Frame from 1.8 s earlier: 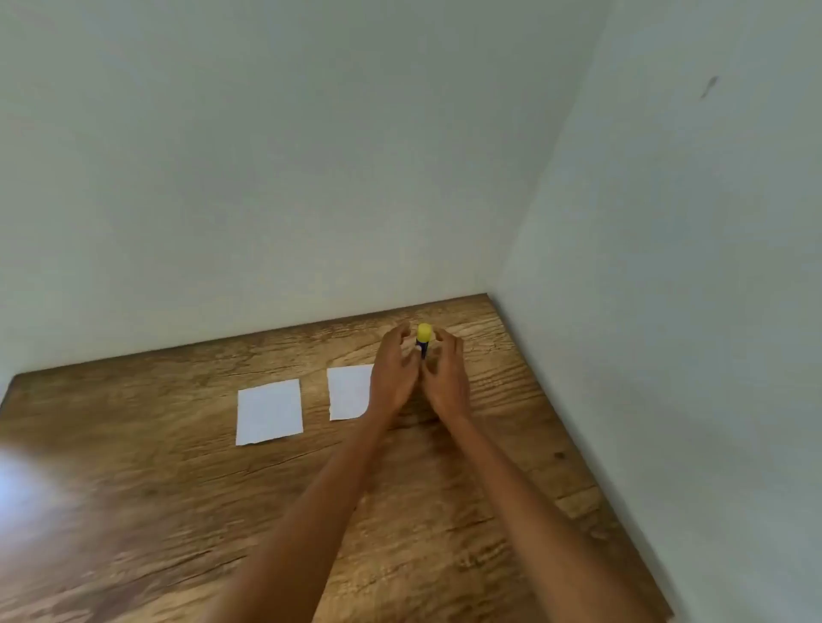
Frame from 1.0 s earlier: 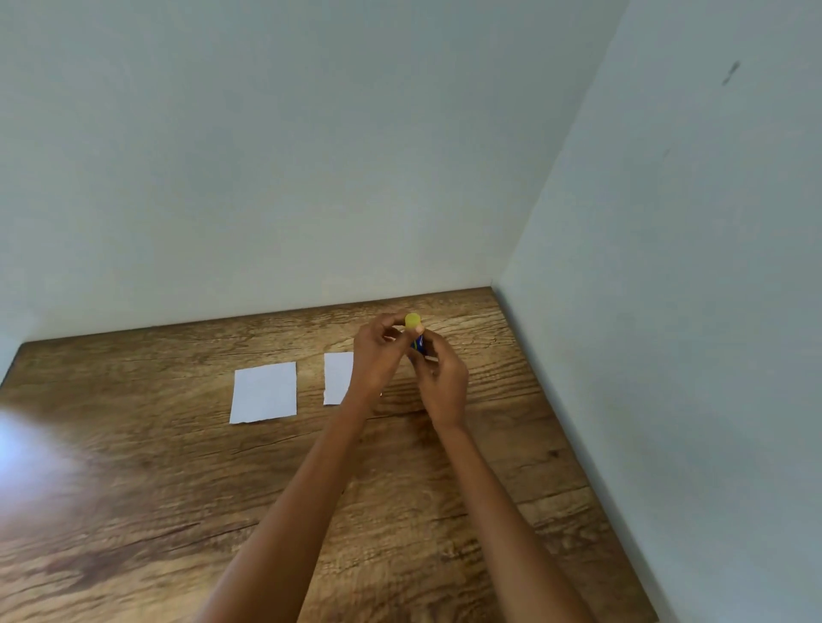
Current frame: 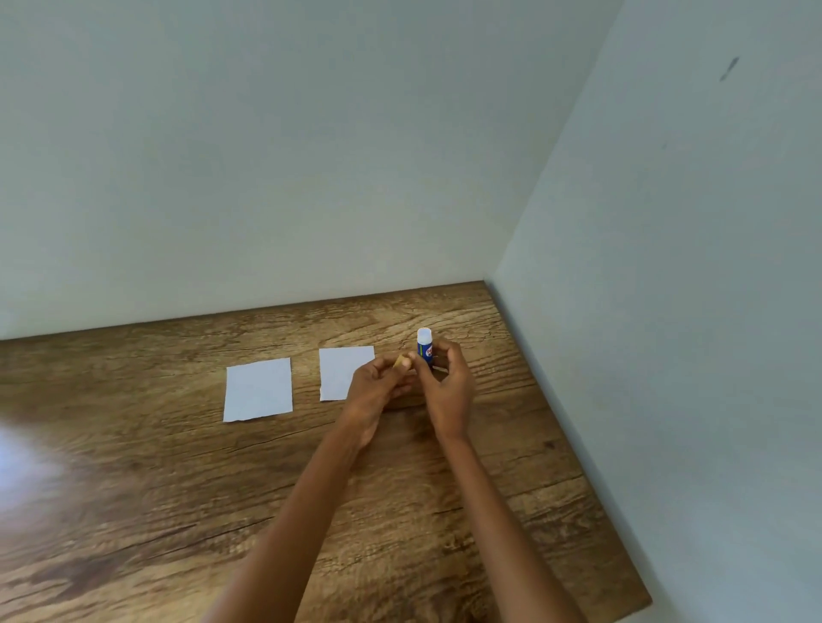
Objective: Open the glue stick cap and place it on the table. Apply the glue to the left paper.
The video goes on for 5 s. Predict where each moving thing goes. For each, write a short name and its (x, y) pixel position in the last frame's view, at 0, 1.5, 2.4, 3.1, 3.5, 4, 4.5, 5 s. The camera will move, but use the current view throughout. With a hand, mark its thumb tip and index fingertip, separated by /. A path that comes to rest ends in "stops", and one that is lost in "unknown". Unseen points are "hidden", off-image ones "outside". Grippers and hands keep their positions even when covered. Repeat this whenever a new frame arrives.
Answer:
blue glue stick: (425, 348) (305, 412) (218, 397) (190, 437) (204, 432) (201, 423) (212, 415) (219, 408)
left hand: (410, 362)/(415, 358) (313, 420)/(312, 397) (218, 409)/(208, 388) (182, 447)/(175, 427) (193, 446)/(193, 418) (190, 436)/(189, 413) (200, 430)/(203, 402) (206, 418)/(209, 393)
right hand: (412, 356)/(427, 344) (296, 427)/(297, 405) (235, 417)/(212, 403) (218, 429)/(154, 448) (229, 420)/(181, 472) (233, 409)/(173, 443) (234, 409)/(189, 444) (248, 399)/(187, 416)

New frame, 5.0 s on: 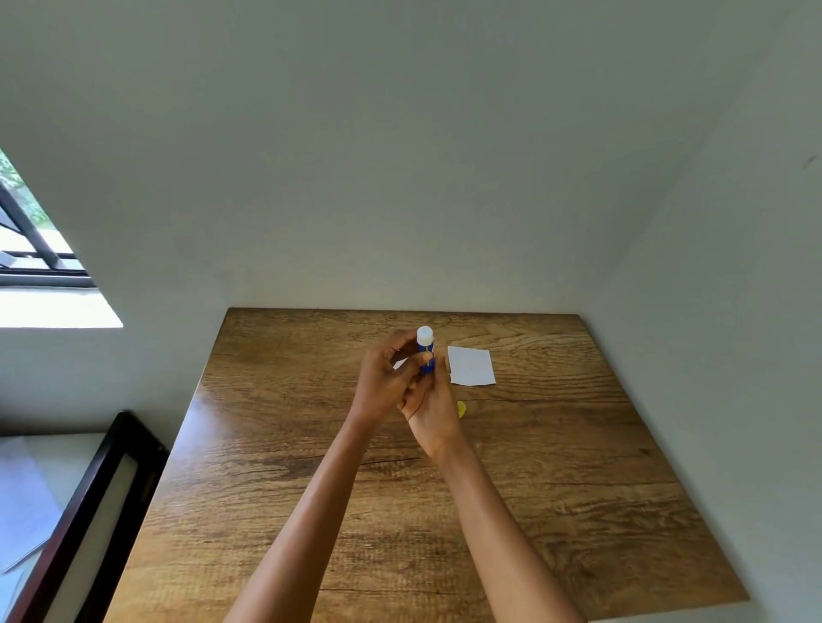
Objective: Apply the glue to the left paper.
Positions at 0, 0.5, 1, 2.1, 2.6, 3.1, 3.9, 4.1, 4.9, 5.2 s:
blue glue stick: (425, 351) (424, 351) (444, 349) (408, 373) (383, 372) (370, 372) (405, 365) (412, 365) stops
white paper square: (401, 364) (401, 364) (401, 364) (380, 406) (378, 407) (376, 409) (387, 405) stops
left hand: (423, 353)/(431, 335) (423, 354)/(427, 338) (427, 363)/(421, 329) (366, 410)/(357, 387) (367, 421)/(358, 391) (367, 422)/(358, 395) (368, 423)/(358, 394) (368, 423)/(358, 393) (382, 422)/(385, 389) (384, 425)/(384, 390)
right hand: (438, 351)/(403, 353) (437, 356)/(404, 350) (452, 350)/(432, 350) (422, 371)/(402, 373) (382, 364)/(387, 372) (362, 367)/(378, 366) (398, 360)/(414, 356) (407, 358)/(421, 357) (414, 365)/(427, 366) (409, 364)/(424, 365)

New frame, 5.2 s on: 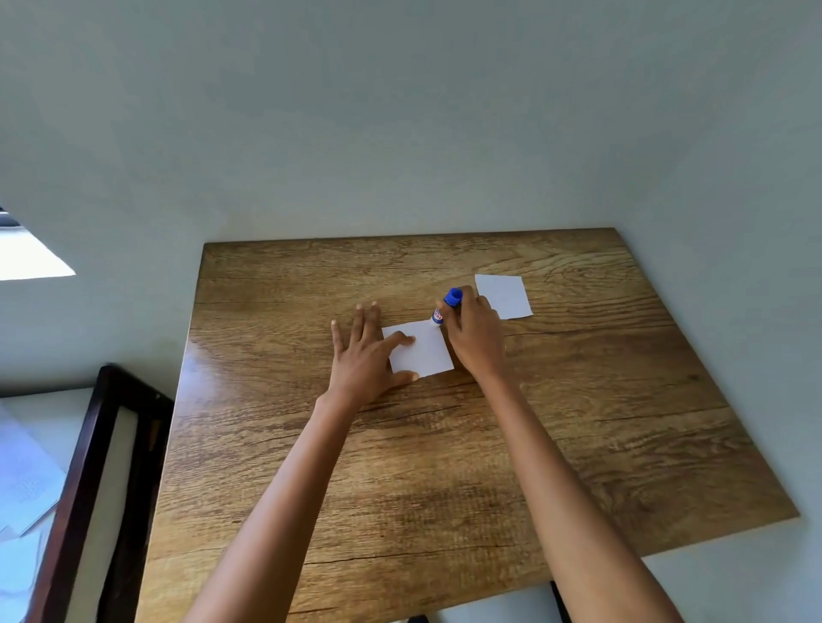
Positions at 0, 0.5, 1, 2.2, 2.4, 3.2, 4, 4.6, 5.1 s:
blue glue stick: (447, 306) (455, 336) (472, 343) (416, 359) (434, 356) (416, 324) (396, 323) (398, 324) (402, 329)
white paper square: (419, 349) (418, 348) (419, 347) (408, 346) (410, 349) (406, 355) stops
left hand: (414, 372)/(408, 332) (414, 372)/(407, 334) (409, 359)/(410, 335) (393, 360)/(398, 340) (391, 360)/(398, 339) (387, 355)/(376, 330) (389, 360)/(371, 325) (399, 357)/(388, 323) (397, 368)/(388, 330)
right hand: (439, 301)/(454, 301) (447, 332)/(461, 337) (463, 338)/(473, 345) (407, 355)/(422, 352) (424, 353)/(441, 350) (416, 319)/(417, 324) (388, 321)/(401, 317) (386, 324)/(400, 315) (391, 329)/(403, 322)

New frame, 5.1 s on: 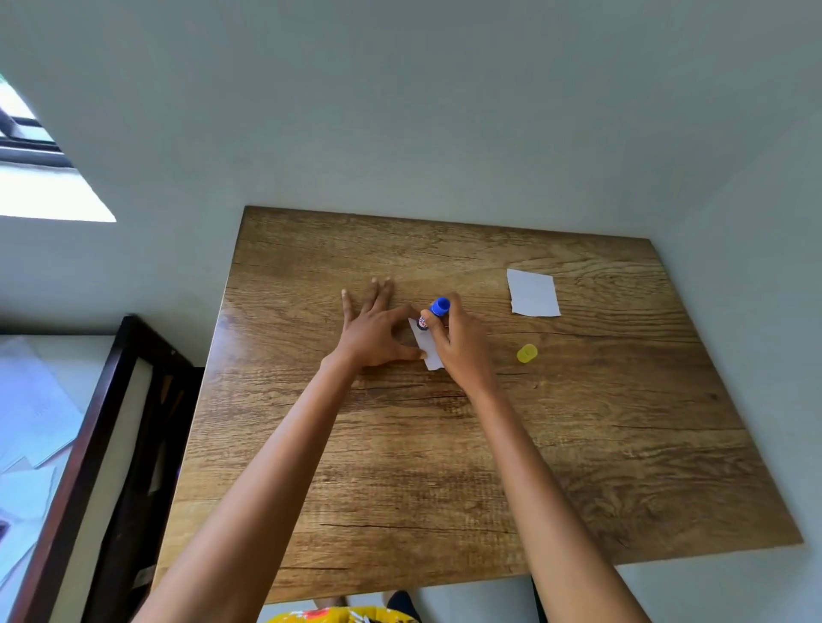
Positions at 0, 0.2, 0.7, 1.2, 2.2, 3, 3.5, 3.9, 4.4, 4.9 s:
blue glue stick: (434, 312) (438, 320) (450, 343) (446, 333) (452, 348) (470, 315) (467, 317) (469, 316) (480, 308) (479, 311)
left hand: (423, 350)/(417, 313) (418, 352)/(419, 312) (416, 353)/(420, 313) (415, 352)/(420, 312) (415, 353)/(421, 311) (415, 336)/(423, 310) (415, 329)/(417, 304) (415, 330)/(414, 296) (423, 322)/(421, 320) (441, 324)/(438, 292)
right hand: (424, 311)/(436, 306) (430, 318)/(439, 316) (443, 343)/(454, 337) (441, 329)/(449, 329) (447, 343)/(453, 347) (479, 307)/(473, 306) (475, 311)/(469, 312) (478, 310)/(471, 309) (492, 305)/(477, 305) (490, 310)/(470, 310)

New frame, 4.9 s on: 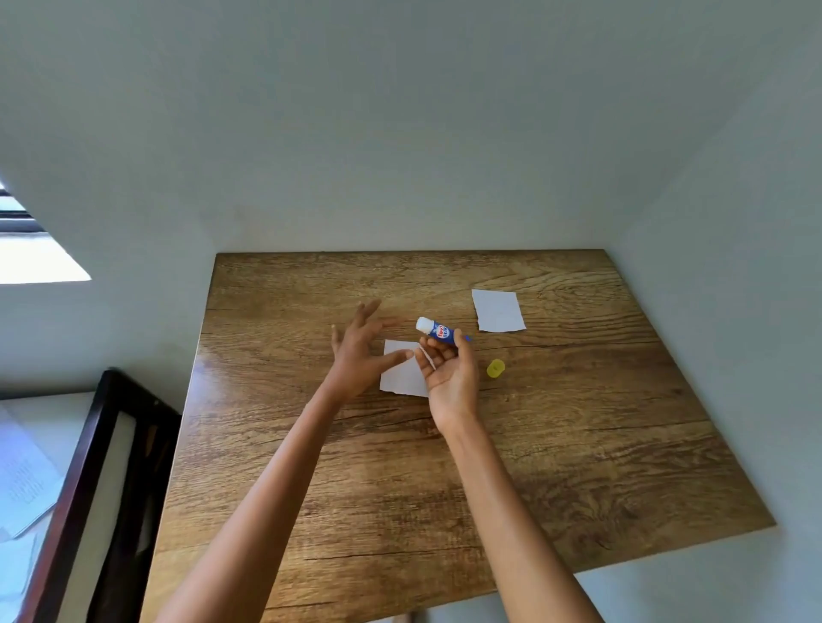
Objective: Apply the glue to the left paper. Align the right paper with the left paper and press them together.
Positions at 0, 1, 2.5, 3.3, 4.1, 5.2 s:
blue glue stick: (443, 333) (483, 338) stops
white paper square: (407, 369) (390, 378) stops
white paper square with printed back: (498, 311) (498, 311) (493, 308) (476, 258) (439, 341) (402, 357)
left hand: (408, 349)/(403, 318) (491, 341)/(487, 327) (482, 301)/(468, 276) (468, 243)/(463, 255) (400, 382)/(395, 349) (360, 390)/(361, 375)
right hand: (453, 331)/(434, 333) (502, 371)/(510, 359) (508, 306)/(513, 298) (461, 264)/(478, 247) (466, 336)/(457, 343) (422, 357)/(418, 356)

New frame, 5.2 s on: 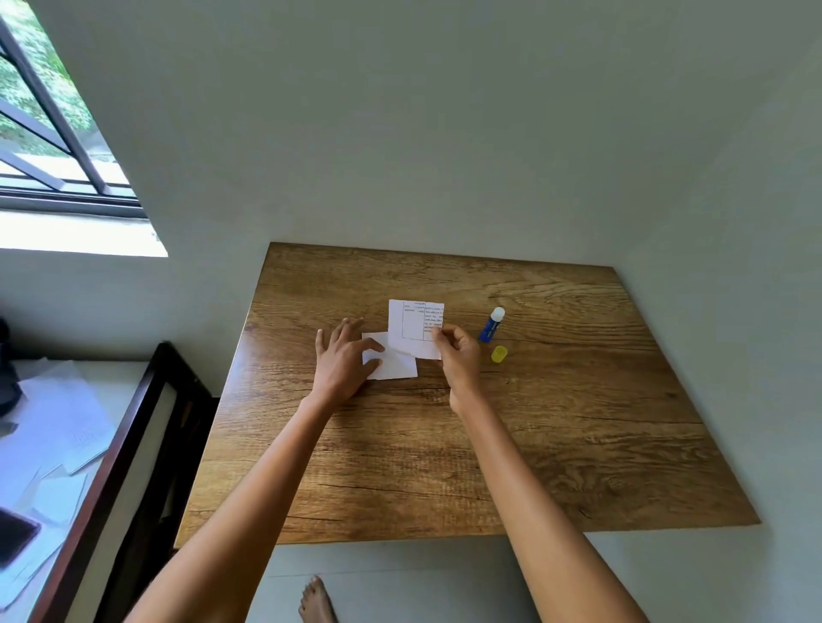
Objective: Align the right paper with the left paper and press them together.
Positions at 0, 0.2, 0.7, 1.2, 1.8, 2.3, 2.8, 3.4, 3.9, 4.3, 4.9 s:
white paper square with printed back: (416, 329) (406, 319) (386, 334) (389, 349) (389, 354) stops
left hand: (378, 359)/(380, 348) (373, 335)/(373, 333) (366, 325)/(367, 328) (366, 344)/(366, 341) (369, 350)/(361, 341) (368, 351)/(361, 342) (370, 352)/(359, 330) (379, 339)/(374, 331) (381, 337)/(375, 331) (383, 336)/(375, 331) (377, 334)/(370, 339)
right hand: (433, 330)/(430, 330) (422, 329)/(422, 325) (421, 342)/(409, 333) (410, 352)/(423, 344) (409, 357)/(425, 348) (410, 359)/(423, 351) (413, 357)/(421, 350) (410, 357)/(421, 347) (410, 349)/(414, 357) (414, 348)/(413, 356) (405, 346)/(412, 359)

